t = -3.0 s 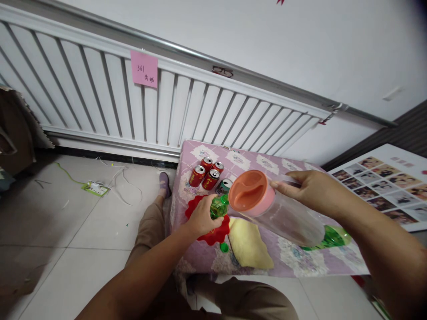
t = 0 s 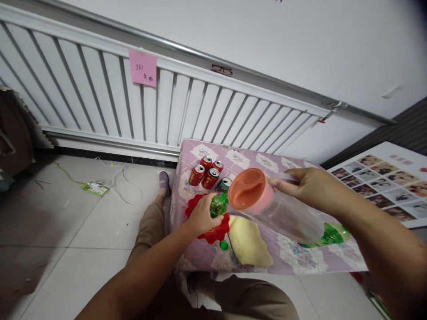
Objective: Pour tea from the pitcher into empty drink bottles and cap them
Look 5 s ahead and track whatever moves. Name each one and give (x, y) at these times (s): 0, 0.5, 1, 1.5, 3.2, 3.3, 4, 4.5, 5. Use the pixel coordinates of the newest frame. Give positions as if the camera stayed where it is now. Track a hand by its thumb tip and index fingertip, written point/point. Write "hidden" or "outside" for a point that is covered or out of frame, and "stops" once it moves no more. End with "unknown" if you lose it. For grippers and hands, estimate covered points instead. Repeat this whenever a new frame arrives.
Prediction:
clear pitcher with orange lid: (274, 206) (274, 206) (274, 206) (274, 206) (283, 199) (278, 196) (263, 197) stops
right hand: (265, 182)/(282, 190) (263, 181)/(283, 189) (264, 181)/(285, 191) (263, 181)/(286, 188) (315, 191)/(311, 207) (308, 193)/(302, 206) (280, 206)/(272, 209) (232, 247)/(230, 236) (227, 248)/(222, 238)

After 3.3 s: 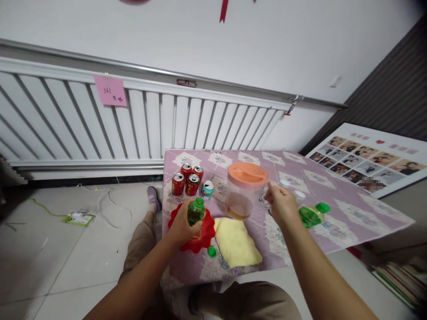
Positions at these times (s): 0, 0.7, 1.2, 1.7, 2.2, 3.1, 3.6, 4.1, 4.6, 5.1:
clear pitcher with orange lid: (244, 189) (236, 193) (235, 190) stops
green bottle cap: (211, 252) (211, 252) (212, 251) (211, 253) (211, 250) (224, 233) (210, 198) (201, 201) stops
right hand: (269, 181)/(269, 195) (254, 198)/(249, 203) (217, 250)/(214, 240) (213, 253)/(209, 243) (214, 253)/(207, 240) (224, 235)/(221, 226) (211, 202)/(205, 192) (203, 202)/(193, 197) (201, 204)/(196, 201) (195, 201)/(203, 199)

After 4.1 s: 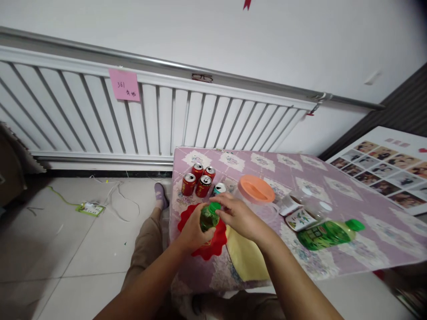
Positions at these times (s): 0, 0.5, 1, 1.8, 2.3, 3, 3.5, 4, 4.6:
right hand: (218, 211)/(207, 203) (215, 211)/(210, 207) (209, 207)/(217, 205) (210, 208)/(215, 208) (215, 210)/(209, 199) (212, 209)/(210, 199) (212, 209)/(210, 199) (213, 209)/(216, 199) (233, 260)/(240, 234)

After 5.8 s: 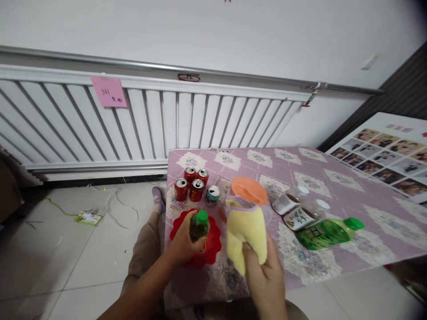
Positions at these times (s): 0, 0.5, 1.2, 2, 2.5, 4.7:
yellow cloth: (246, 235) (185, 221) (189, 215) (210, 226) (210, 230) hidden
left hand: (202, 238)/(196, 212) (208, 241)/(207, 220) (206, 241)/(208, 220) (203, 239)/(199, 211) (195, 240)/(200, 208) (196, 237)/(192, 209)
right hand: (244, 241)/(249, 222) (199, 228)/(199, 208) (200, 223)/(203, 202) (209, 217)/(211, 208) (210, 221)/(212, 215) unknown

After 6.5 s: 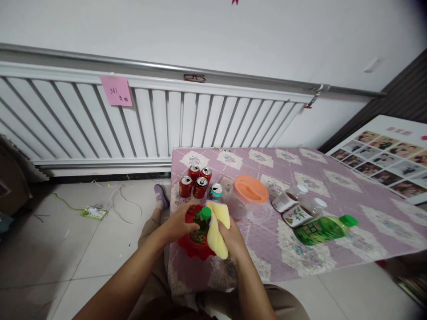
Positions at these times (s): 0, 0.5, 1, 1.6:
yellow cloth: (218, 227) (211, 211) (214, 227) (215, 222)
right hand: (215, 218)/(215, 212) (201, 205)/(199, 201) (213, 217)/(210, 212) (214, 219)/(218, 207)

